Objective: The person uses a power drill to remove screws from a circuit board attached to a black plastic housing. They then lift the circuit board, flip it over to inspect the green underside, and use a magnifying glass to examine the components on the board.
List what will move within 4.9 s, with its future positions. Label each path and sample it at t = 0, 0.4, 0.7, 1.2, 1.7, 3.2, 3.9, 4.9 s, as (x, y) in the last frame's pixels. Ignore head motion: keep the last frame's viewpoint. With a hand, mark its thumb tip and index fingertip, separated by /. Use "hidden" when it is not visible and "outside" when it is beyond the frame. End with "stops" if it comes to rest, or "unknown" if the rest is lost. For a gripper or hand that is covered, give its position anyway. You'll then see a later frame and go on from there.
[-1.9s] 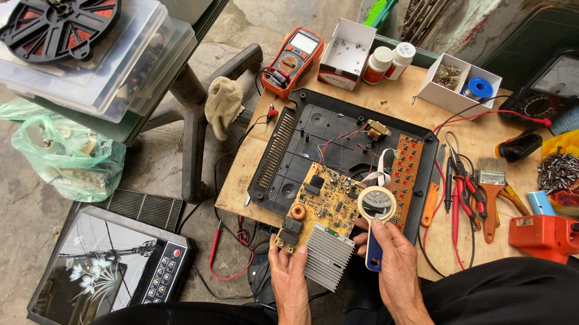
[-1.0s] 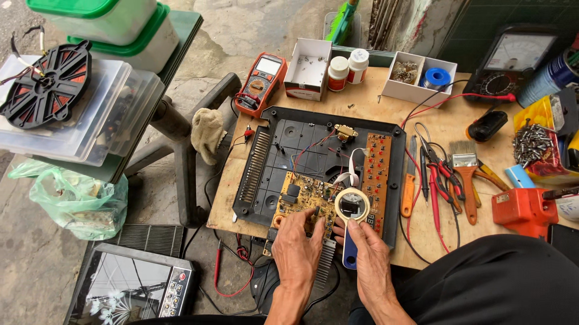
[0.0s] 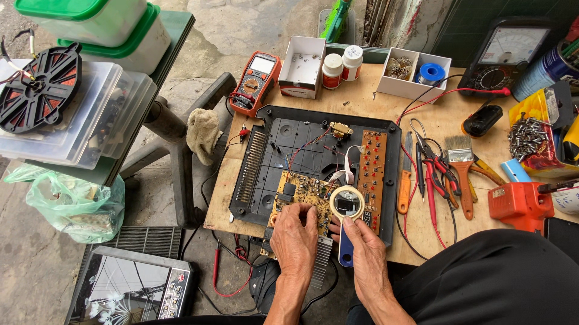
yellow circuit board with metal heatsink: (317, 209) (310, 217) (305, 219) (290, 216) (285, 213) (291, 208) (288, 207) (286, 203)
magnifying glass with blue handle: (346, 209) (346, 209) (344, 207) (324, 196) (315, 187) (315, 206) stops
left hand: (313, 213)/(309, 214) (303, 232)/(295, 216) (330, 276)/(276, 232) (301, 273)/(271, 231) (275, 256)/(266, 222) (284, 261)/(275, 218) (280, 257)/(274, 217) (276, 250)/(273, 215)
right hand: (347, 223)/(337, 216) (346, 225)/(339, 216) (345, 223)/(340, 213) (329, 213)/(318, 207) (320, 202)/(310, 201) (329, 218)/(321, 223) (327, 217)/(318, 218) (324, 220)/(317, 217)

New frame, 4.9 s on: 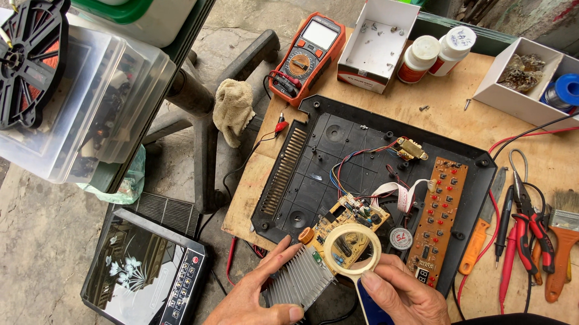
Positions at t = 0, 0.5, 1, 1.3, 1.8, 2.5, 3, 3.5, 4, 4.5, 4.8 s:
magnifying glass with blue handle: (354, 255) (354, 254) (353, 254) (352, 254) (352, 254) (352, 254) (352, 254) (352, 254) (351, 253) (352, 253) (372, 244)
right hand: (365, 282)/(356, 270) (365, 282)/(357, 267) (364, 282)/(356, 268) (363, 282)/(356, 268) (363, 281)/(356, 266) (363, 282)/(357, 269) (362, 282)/(358, 268) (363, 282)/(359, 272) (362, 281)/(355, 268) (362, 280)/(354, 268) (384, 271)/(384, 250)

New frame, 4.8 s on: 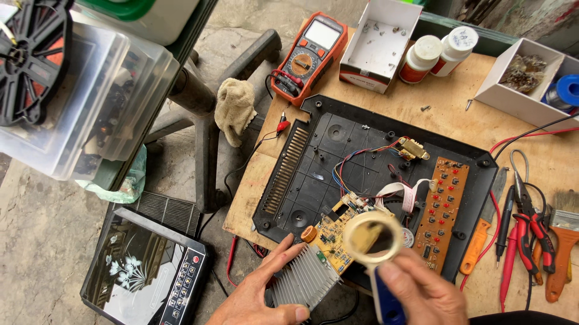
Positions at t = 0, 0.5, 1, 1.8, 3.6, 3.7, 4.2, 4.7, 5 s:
yellow circuit board with metal heatsink: (326, 246) (325, 262) (331, 266) (317, 250) (332, 202) (332, 192) (329, 182) stops
magnifying glass with blue handle: (374, 244) (457, 223) (434, 244) (428, 254) (481, 323) (456, 263) (415, 205) (402, 198) (391, 193)
left hand: (303, 317)/(304, 250) outside/(293, 257) outside/(299, 255) outside/(334, 315) (337, 238)/(333, 180) (334, 223)/(338, 177) (325, 205)/(336, 173) (323, 204)/(343, 176) (325, 206)/(341, 176)
right hand: (386, 271)/(386, 249) (426, 239)/(424, 236) (400, 265)/(399, 251) (387, 267)/(392, 259) outside (427, 296)/(448, 252) (395, 236)/(389, 234) (395, 228)/(393, 251) (401, 215)/(395, 221)

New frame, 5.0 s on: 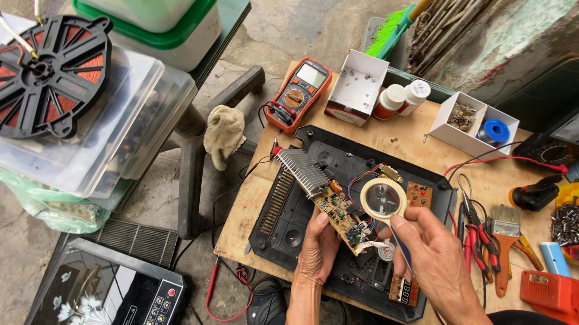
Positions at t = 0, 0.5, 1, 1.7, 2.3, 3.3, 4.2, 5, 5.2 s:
magnifying glass with blue handle: (385, 204) (352, 231) (350, 231) (357, 234) stops
right hand: (395, 222)/(388, 228) (370, 249)/(361, 248) (366, 247)/(357, 244) (372, 252)/(363, 246) (370, 254)/(360, 243) (369, 256)/(360, 243) (369, 258)/(358, 244) (372, 259)/(365, 243) (371, 258)/(365, 242)

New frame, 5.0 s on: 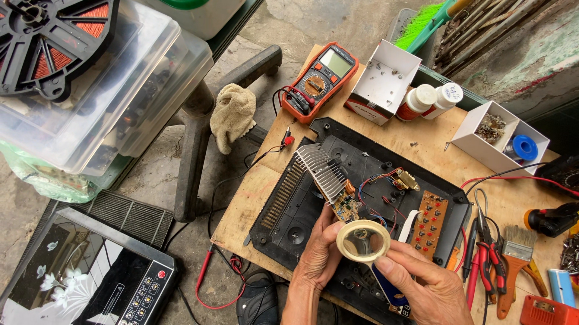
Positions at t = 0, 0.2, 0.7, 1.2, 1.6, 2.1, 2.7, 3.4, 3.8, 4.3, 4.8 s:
yellow circuit board with metal heatsink: (340, 200) (340, 200) (341, 201) (341, 200) (341, 201) (341, 201) (346, 205) (346, 211) (341, 213) (338, 212) (336, 212)
magnifying glass with blue handle: (365, 245) (365, 244) (366, 246) (366, 246) (366, 246) (365, 248) (418, 220) (391, 207) (371, 216) (359, 218) (357, 218)
left hand: (346, 227)/(350, 196) (345, 228)/(349, 196) (345, 228)/(349, 195) (346, 229)/(350, 195) (346, 229)/(350, 195) (345, 229)/(350, 195) (346, 226)/(348, 192) (333, 228)/(346, 213) (334, 237)/(339, 225) stops
right hand: (381, 270)/(374, 252) (380, 269)/(374, 250) (381, 271)/(376, 251) (380, 270)/(374, 251) (380, 269)/(375, 250) (379, 272)/(374, 252) (430, 245)/(419, 236) (381, 235)/(384, 246) (374, 249)/(368, 236) (367, 248)/(363, 236) (365, 247)/(358, 233)

